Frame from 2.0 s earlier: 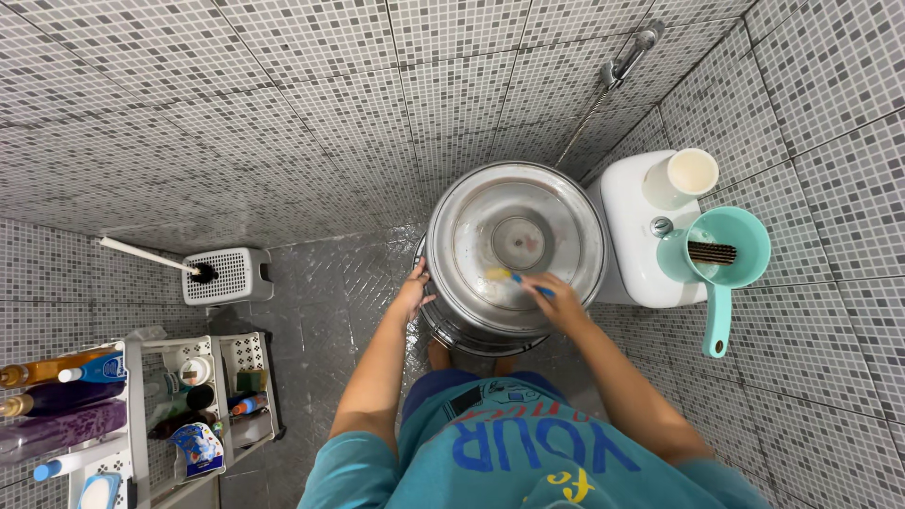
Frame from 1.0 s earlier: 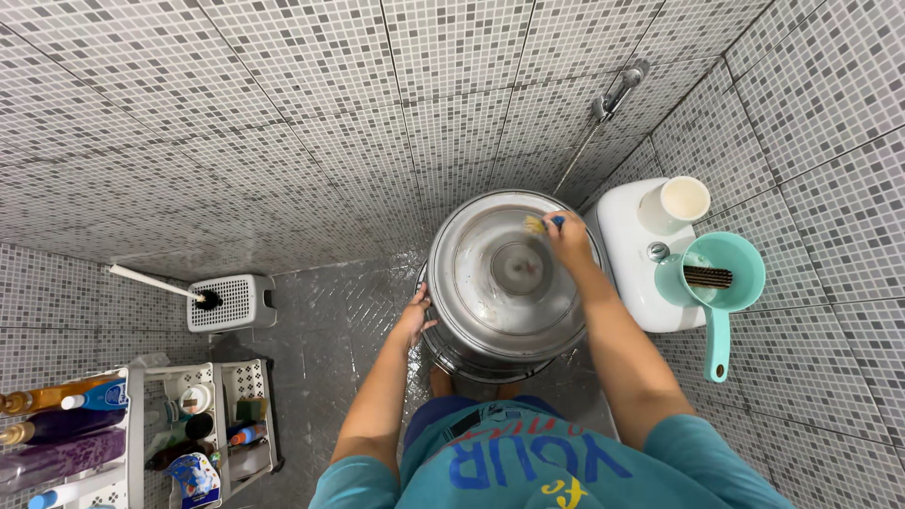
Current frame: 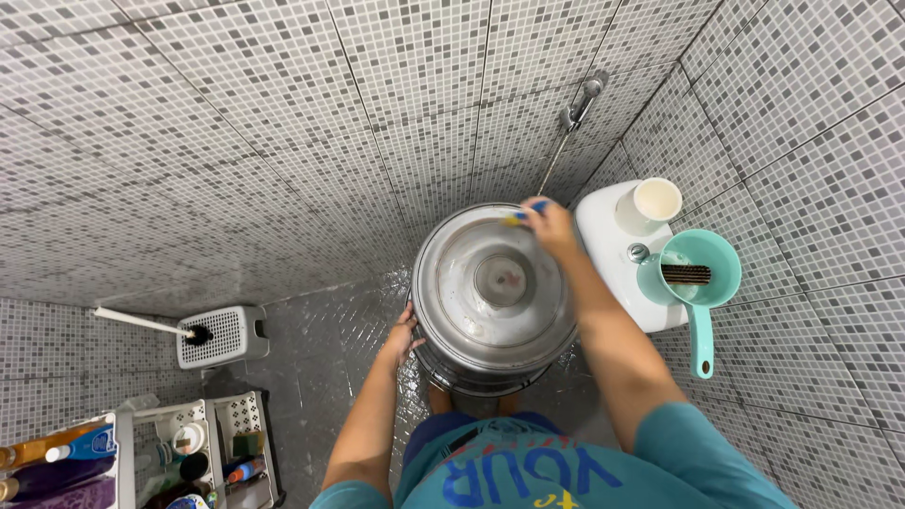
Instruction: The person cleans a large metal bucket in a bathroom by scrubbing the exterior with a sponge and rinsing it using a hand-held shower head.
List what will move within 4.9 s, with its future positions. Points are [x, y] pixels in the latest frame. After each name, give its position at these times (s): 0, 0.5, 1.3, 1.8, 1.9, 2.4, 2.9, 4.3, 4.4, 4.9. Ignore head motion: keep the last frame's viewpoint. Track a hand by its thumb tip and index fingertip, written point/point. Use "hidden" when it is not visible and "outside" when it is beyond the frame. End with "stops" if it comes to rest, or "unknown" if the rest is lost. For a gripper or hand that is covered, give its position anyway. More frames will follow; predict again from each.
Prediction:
blue and yellow brush: [526, 213] [564, 252] [545, 303] [503, 301] [510, 308] [499, 299] [507, 294] [538, 288] [504, 305] [504, 326]
right hand: [527, 210]/[524, 208] [564, 254]/[565, 249] [541, 308]/[541, 303] [506, 315]/[498, 305] [512, 320]/[508, 311] [504, 309]/[499, 302] [509, 299]/[505, 295] [535, 292]/[535, 288] [508, 319]/[505, 308] [514, 336]/[508, 328]

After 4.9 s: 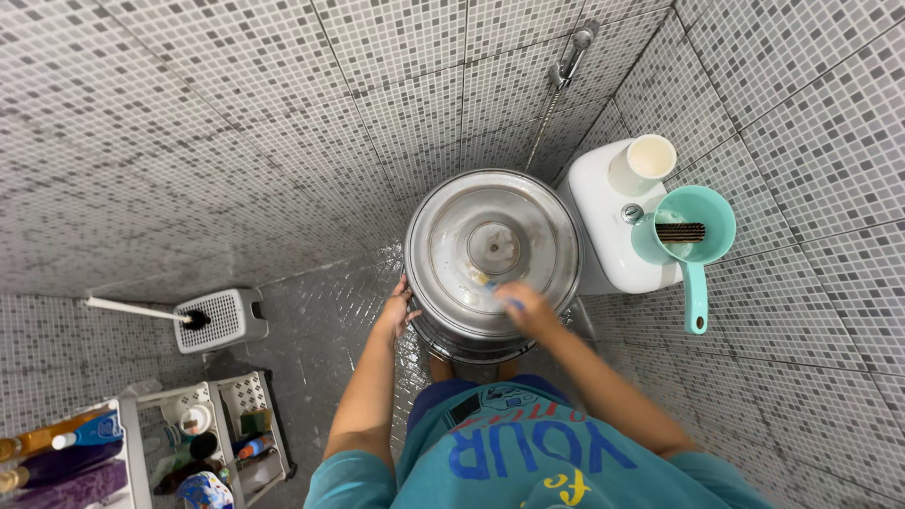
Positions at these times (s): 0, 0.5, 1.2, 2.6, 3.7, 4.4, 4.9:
blue and yellow brush: [499, 291] [516, 298] [552, 209] [433, 233] [519, 169] [528, 303] [418, 245]
right hand: [509, 301]/[503, 292] [520, 304]/[517, 297] [553, 224]/[549, 217] [433, 217]/[432, 221] [521, 165]/[521, 163] [518, 301]/[522, 300] [413, 237]/[418, 244]

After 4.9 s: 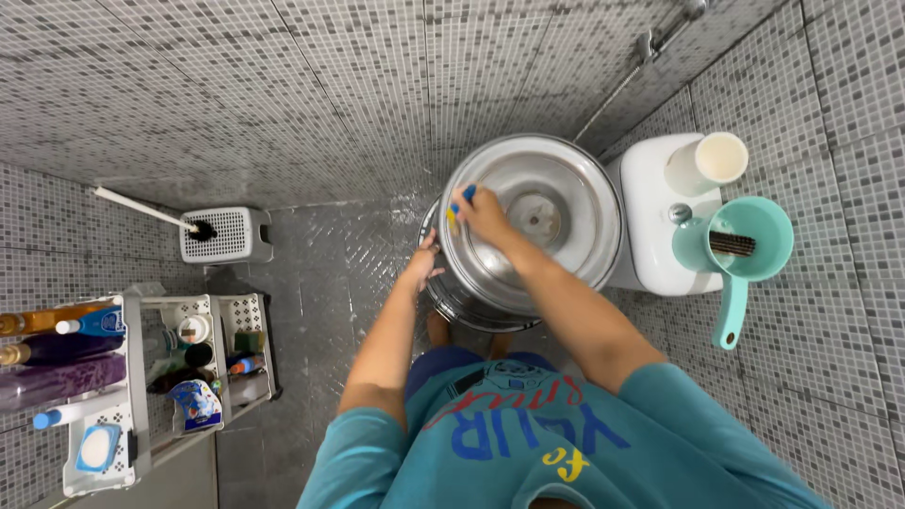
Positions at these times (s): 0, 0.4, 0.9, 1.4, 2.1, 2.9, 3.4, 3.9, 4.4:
blue and yellow brush: [460, 205] [570, 144] [549, 142] [580, 276] [595, 268] [609, 258] [609, 261] [573, 278] [533, 283]
right hand: [457, 195]/[460, 204] [573, 131]/[570, 135] [541, 136]/[541, 136] [576, 263]/[576, 272] [592, 256]/[593, 260] [604, 247]/[603, 251] [603, 252]/[601, 254] [571, 270]/[568, 271] [538, 277]/[535, 277]

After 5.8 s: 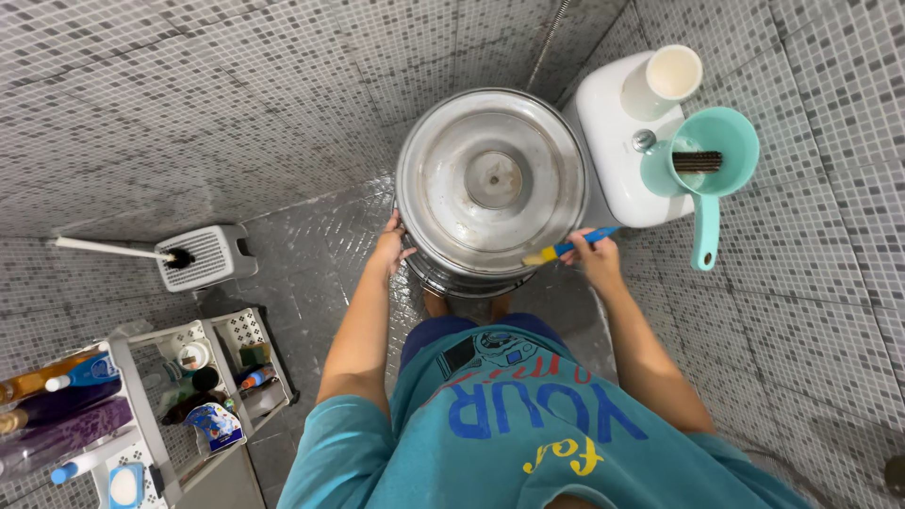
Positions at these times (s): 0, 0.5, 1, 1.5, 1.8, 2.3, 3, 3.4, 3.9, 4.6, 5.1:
blue and yellow brush: [568, 246] [481, 226] [441, 203] [441, 114] [511, 92] [596, 152] [587, 210] [480, 217] [546, 200] [566, 173] [540, 210]
right hand: [579, 236]/[575, 237] [478, 217]/[475, 218] [428, 194]/[425, 195] [432, 100]/[431, 101] [510, 75]/[508, 75] [605, 143]/[604, 142] [585, 209]/[591, 205] [487, 207]/[484, 212] [555, 192]/[551, 194] [579, 163]/[575, 162] [557, 235]/[536, 209]

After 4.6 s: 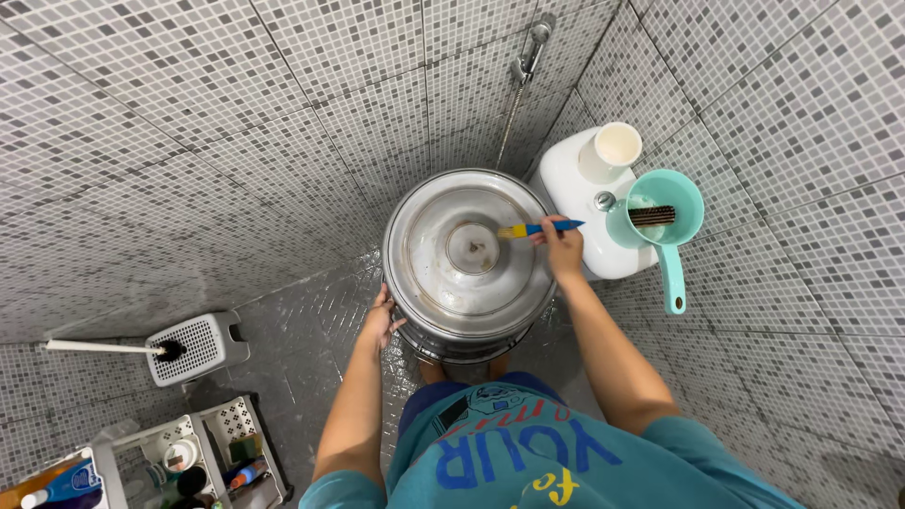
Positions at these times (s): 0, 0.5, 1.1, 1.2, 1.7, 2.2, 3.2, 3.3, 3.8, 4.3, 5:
blue and yellow brush: [539, 229] [520, 265] [502, 263] stops
chrome hand-held sprayer: [536, 47] [536, 47] [536, 47] [536, 47] [536, 15] [524, 204] [493, 216] [490, 218] [556, 233] [551, 233] [543, 243]
right hand: [546, 222]/[543, 221] [536, 289]/[513, 266] [527, 56]/[563, 24] [510, 37]/outside [521, 9]/outside [527, 214]/[512, 194] [483, 234]/[485, 219] [483, 234]/[484, 218] [549, 247]/[556, 237] [545, 249]/[553, 239] [542, 255]/[551, 244]

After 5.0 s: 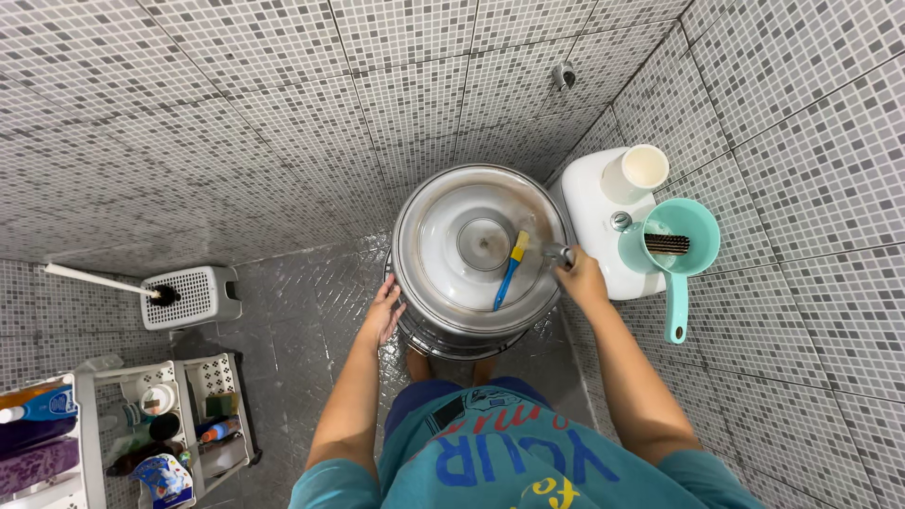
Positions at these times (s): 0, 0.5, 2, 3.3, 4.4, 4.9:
chrome hand-held sprayer: [557, 254] [567, 247] [522, 209] [511, 265] [502, 249] [514, 230]
right hand: [558, 266]/[568, 257] [559, 261]/[562, 251] [515, 222]/[506, 204] [498, 277]/[526, 234] [497, 262]/[497, 237] [511, 244]/[503, 221]

